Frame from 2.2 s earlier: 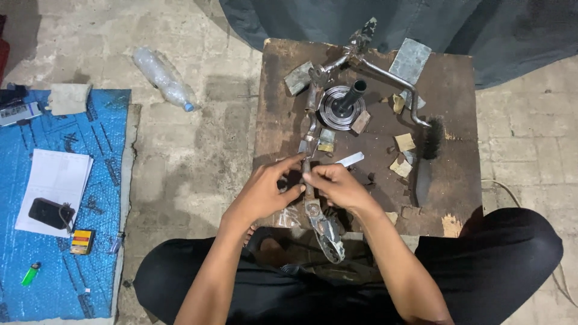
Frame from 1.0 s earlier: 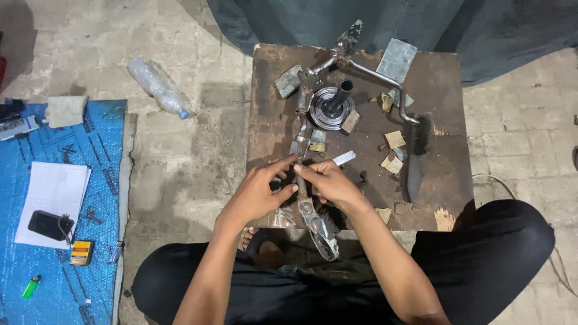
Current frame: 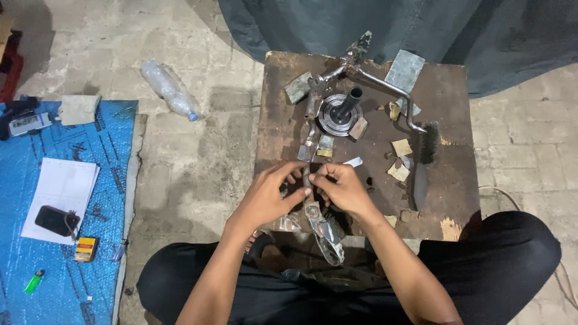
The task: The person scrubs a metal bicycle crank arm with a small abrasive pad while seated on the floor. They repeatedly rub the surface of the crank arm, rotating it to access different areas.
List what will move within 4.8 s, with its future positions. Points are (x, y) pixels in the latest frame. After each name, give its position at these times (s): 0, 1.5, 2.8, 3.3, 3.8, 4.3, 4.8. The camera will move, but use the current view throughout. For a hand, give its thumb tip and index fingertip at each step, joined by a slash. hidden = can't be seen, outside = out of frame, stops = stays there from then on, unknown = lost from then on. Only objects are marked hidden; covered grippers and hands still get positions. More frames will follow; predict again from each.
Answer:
small abrasive pad: (311, 174) (312, 179) (312, 187) (309, 188) (312, 186) (309, 174) (317, 171)
left hand: (305, 191)/(308, 165) (312, 200)/(308, 161) (313, 203)/(309, 162) (314, 202)/(309, 163) (314, 202)/(308, 162) (309, 198)/(311, 171) (299, 182)/(303, 178)
right hand: (314, 179)/(317, 186) (315, 182)/(321, 190) (316, 190)/(320, 198) (311, 194)/(316, 199) (315, 190)/(320, 197) (312, 179)/(316, 187) (321, 173)/(320, 181)

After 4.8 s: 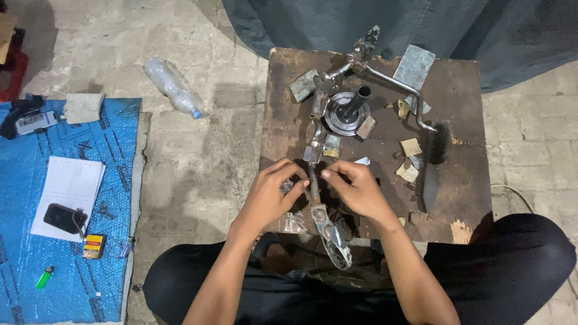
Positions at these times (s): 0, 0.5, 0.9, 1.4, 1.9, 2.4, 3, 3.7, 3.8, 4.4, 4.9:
small abrasive pad: (322, 172) (333, 171) (308, 171) (314, 193) (312, 177) (318, 195) (316, 197) (306, 182) (305, 176) (318, 185) (313, 179)
left hand: (304, 183)/(308, 180) (296, 176)/(298, 173) (295, 173)/(298, 170) (295, 173)/(298, 171) (297, 177)/(302, 173) stops
right hand: (326, 174)/(325, 182) (338, 175)/(336, 172) (311, 178)/(314, 170) (315, 198)/(315, 191) (313, 183)/(315, 178) (317, 202)/(319, 191) (314, 203)/(320, 194) (307, 189)/(322, 188) (307, 183)/(321, 185) (318, 190)/(316, 192) (310, 197)/(320, 185)

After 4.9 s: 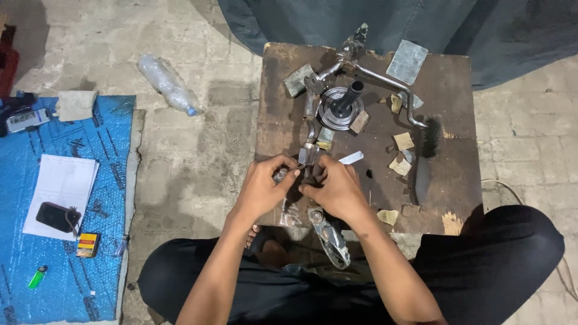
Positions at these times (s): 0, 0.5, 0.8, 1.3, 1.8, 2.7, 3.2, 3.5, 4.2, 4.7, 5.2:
small abrasive pad: (309, 175) (305, 170) (308, 168) (319, 165) (316, 171) (332, 166) (314, 182) (314, 187) (311, 175) stops
left hand: (292, 175)/(296, 172) (291, 175)/(298, 171) (291, 175)/(297, 171) (291, 175)/(298, 173) (292, 174)/(298, 171) (299, 182)/(304, 179) (300, 185)/(306, 185) (302, 189)/(311, 174) (301, 186)/(307, 147) (297, 177)/(308, 152) (297, 177)/(307, 150)
right hand: (306, 193)/(316, 181) (307, 176)/(315, 177) (310, 171)/(317, 172) (320, 165)/(324, 162) (314, 176)/(319, 160) (335, 168)/(333, 162) (319, 187)/(316, 185) (319, 191)/(315, 189) (310, 179)/(309, 174) (314, 181)/(316, 177) (314, 180)/(319, 178)

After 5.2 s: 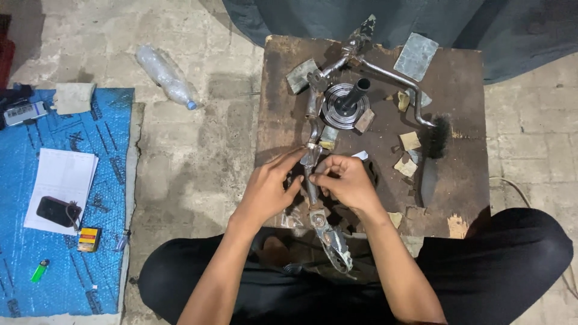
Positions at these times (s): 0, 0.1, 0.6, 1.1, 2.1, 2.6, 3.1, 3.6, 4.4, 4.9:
small abrasive pad: (312, 175) (314, 179) (311, 176) (314, 175) (315, 170) (315, 169) (315, 169) (313, 173) (319, 185) (318, 184)

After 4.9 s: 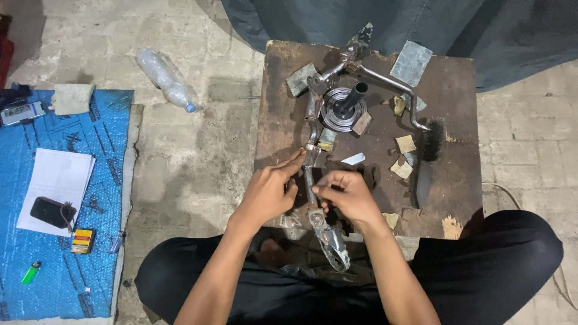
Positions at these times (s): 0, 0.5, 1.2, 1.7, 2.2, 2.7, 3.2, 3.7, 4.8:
small abrasive pad: (315, 187) (316, 187) (313, 176) (317, 182) (318, 184) (317, 182) (315, 180) (314, 181) (312, 171)
right hand: (315, 189)/(318, 190) (318, 191)/(322, 193) (314, 180)/(316, 185) (318, 184)/(317, 178) (322, 184)/(316, 181) (318, 183)/(315, 183) (317, 181)/(313, 182) (317, 184)/(312, 180) (313, 174)/(316, 176)

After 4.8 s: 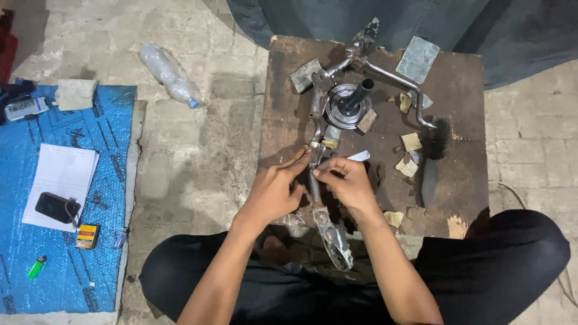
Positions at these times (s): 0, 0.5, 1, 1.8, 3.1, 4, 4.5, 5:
small abrasive pad: (316, 170) (315, 172) (314, 174) (317, 176) (318, 175) (319, 180) (317, 192) (318, 197)
left hand: (295, 186)/(310, 153) (296, 187)/(309, 157) (295, 186)/(309, 155) (297, 187)/(308, 158) (296, 205)/(300, 198) (303, 196)/(303, 193) (294, 193)/(296, 196) (294, 187)/(299, 187)
right hand: (317, 173)/(320, 174) (315, 174)/(316, 174) (315, 178)/(314, 178) (317, 180)/(321, 178) (318, 177)/(326, 168) (318, 183)/(322, 171) (316, 196)/(313, 171) (316, 200)/(314, 175)

